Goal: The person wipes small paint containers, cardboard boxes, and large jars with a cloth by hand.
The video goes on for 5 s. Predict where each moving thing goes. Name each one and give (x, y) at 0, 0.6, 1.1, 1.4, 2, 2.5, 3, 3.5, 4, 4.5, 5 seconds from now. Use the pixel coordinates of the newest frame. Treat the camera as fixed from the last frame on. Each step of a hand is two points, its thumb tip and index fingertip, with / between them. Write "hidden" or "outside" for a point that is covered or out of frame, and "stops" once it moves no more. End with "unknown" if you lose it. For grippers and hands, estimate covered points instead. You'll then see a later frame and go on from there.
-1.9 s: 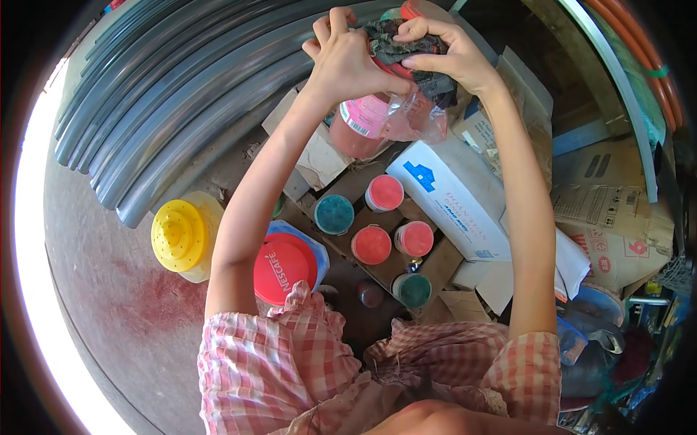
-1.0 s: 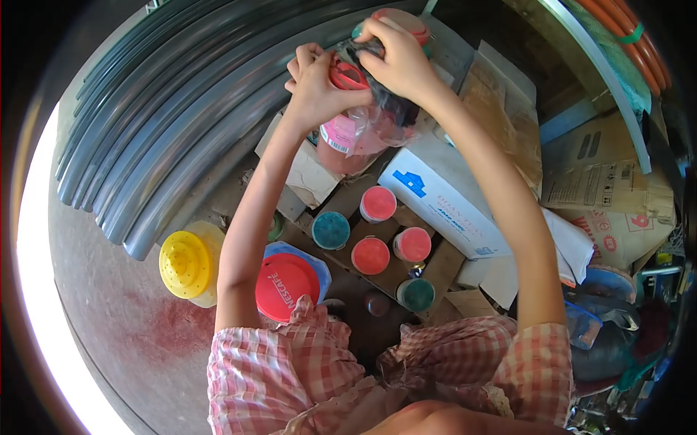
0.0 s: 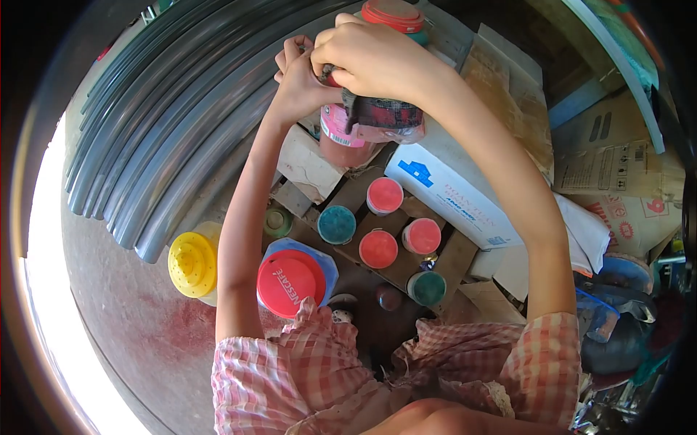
dark plaid cloth: (381, 111) (416, 116) (416, 89) (399, 62) (391, 17) (395, 23) (395, 21) (401, 15) outside (426, 28) (371, 31)
left hand: (352, 91)/(334, 50) (380, 38)/(367, 18) (376, 30)/(367, 11) (377, 24)/outside outside outside (363, 7)/outside (371, 25)/(359, 10) (369, 26)/outside (367, 24)/outside (353, 13)/outside
right hand: (343, 67)/(329, 64) (409, 76)/(407, 61) (406, 45)/(409, 37) (379, 29)/(377, 21) outside (388, 9)/(387, 1) (396, 4)/outside outside (347, 10)/(344, 7) (417, 15)/(407, 7) (361, 4)/(368, 2)

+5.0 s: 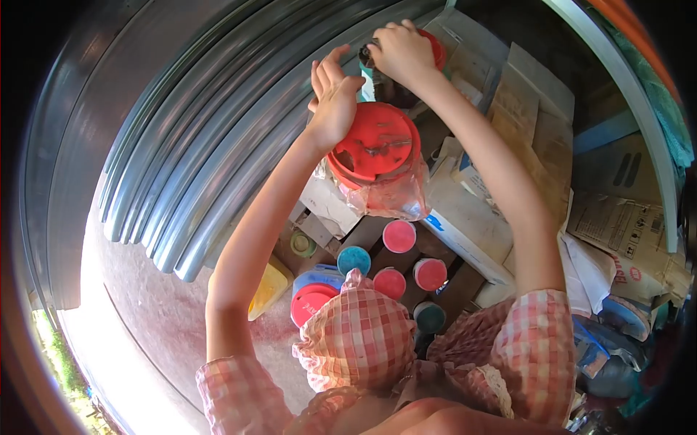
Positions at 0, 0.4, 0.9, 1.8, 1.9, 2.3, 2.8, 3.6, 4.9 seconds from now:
dark plaid cloth: (386, 78) (387, 71) (390, 65) (397, 54) (392, 48) (471, 98) (453, 82) hidden (463, 36)
left hand: (359, 78)/(344, 48) (346, 75)/(335, 44) (325, 70)/(326, 46) (335, 79)/(325, 46) (333, 78)/(324, 46) (329, 70)/(336, 45) (341, 79)/(341, 47) (340, 80)/(338, 48) (346, 85)/(337, 52)
right hand: (373, 45)/(380, 40) (380, 39)/(387, 36) (355, 60)/(354, 56) (385, 81)/(385, 78) (371, 75)/(371, 73) (472, 71)/(471, 60) (449, 51)/(450, 47) (348, 64)/(351, 63) (473, 9)/(476, 3)

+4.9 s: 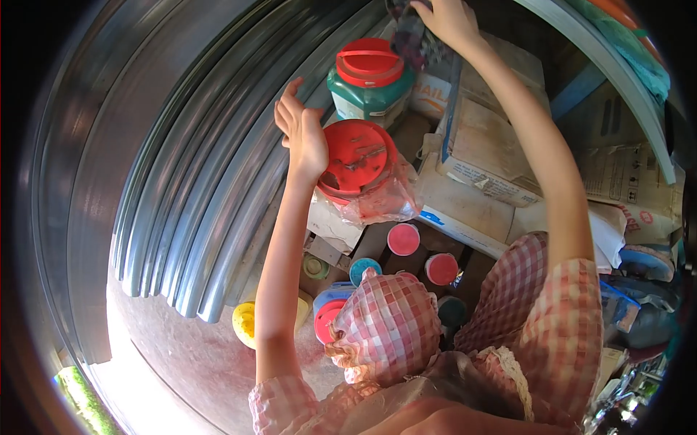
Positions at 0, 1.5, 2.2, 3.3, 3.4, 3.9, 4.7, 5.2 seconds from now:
dark plaid cloth: (412, 35) (372, 53) (391, 96) (424, 74) (426, 68) (413, 70) (331, 53) (366, 31)
right hand: (413, 6)/outside (339, 75)/(341, 75) (397, 84)/(379, 78) (423, 59)/(405, 58) (428, 47)/(410, 44) (406, 53)/(399, 52) (347, 43)/(339, 52) (372, 44)/(371, 49)

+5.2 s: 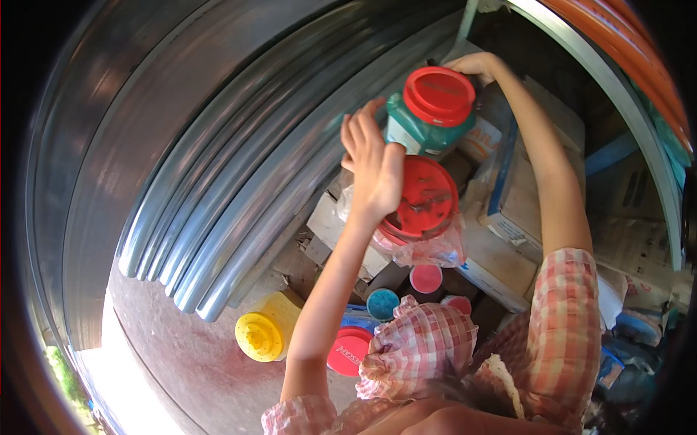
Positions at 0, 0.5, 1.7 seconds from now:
dark plaid cloth: (433, 64) (571, 175) (563, 273)
left hand: (396, 148)/(378, 105) (381, 132)/(372, 106) (573, 317)/(589, 290)
right hand: (438, 80)/(434, 84) (579, 144)/(569, 135) (560, 283)/(559, 277)

